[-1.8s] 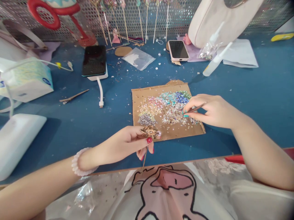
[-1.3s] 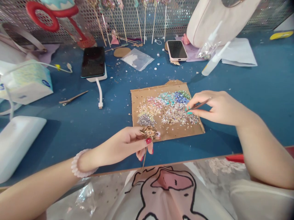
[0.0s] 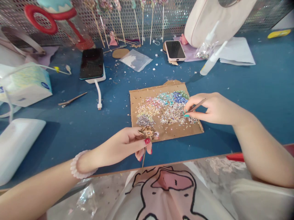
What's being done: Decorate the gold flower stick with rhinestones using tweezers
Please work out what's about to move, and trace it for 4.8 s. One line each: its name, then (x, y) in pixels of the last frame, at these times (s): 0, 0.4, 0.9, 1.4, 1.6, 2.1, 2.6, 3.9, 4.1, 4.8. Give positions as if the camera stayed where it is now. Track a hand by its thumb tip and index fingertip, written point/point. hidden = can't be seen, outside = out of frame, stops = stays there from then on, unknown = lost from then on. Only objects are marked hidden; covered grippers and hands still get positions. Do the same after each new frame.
metal tweezers: (195, 108) (195, 106) (198, 103) (197, 95) (190, 97) (188, 98) (176, 100) (201, 136) (197, 136) (199, 146)
right hand: (187, 114)/(186, 113) (188, 112)/(186, 112) (190, 109)/(189, 109) (183, 101)/(184, 100) (178, 103)/(180, 102) (176, 104)/(178, 103) (165, 106)/(168, 104) (190, 137)/(190, 139) (186, 139)/(186, 140) (188, 149)/(187, 151)

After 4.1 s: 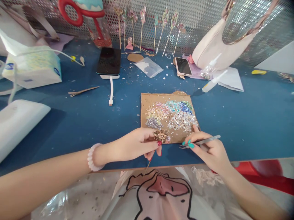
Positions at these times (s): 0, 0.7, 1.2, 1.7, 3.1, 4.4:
metal tweezers: (200, 142) (201, 152) (201, 149) (201, 149) (202, 139) (207, 138)
right hand: (190, 144)/(190, 145) (190, 154)/(190, 155) (190, 150)/(190, 151) (190, 150)/(190, 150) (192, 142)/(193, 143) (197, 141)/(197, 142)

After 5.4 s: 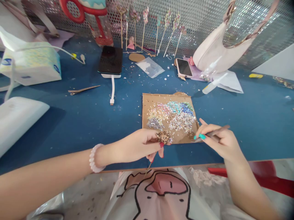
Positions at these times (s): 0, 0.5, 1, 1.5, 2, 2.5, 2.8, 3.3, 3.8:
metal tweezers: (210, 134) (205, 136) (204, 138) (207, 142) (204, 144) (206, 132) (204, 133) (205, 131) (208, 138)
right hand: (201, 137)/(200, 138) (197, 139)/(196, 140) (196, 142)/(195, 143) (198, 143)/(198, 146) (195, 145)/(196, 149) (197, 135)/(198, 138) (195, 136)/(196, 139) (196, 135)/(196, 138) (200, 140)/(200, 144)

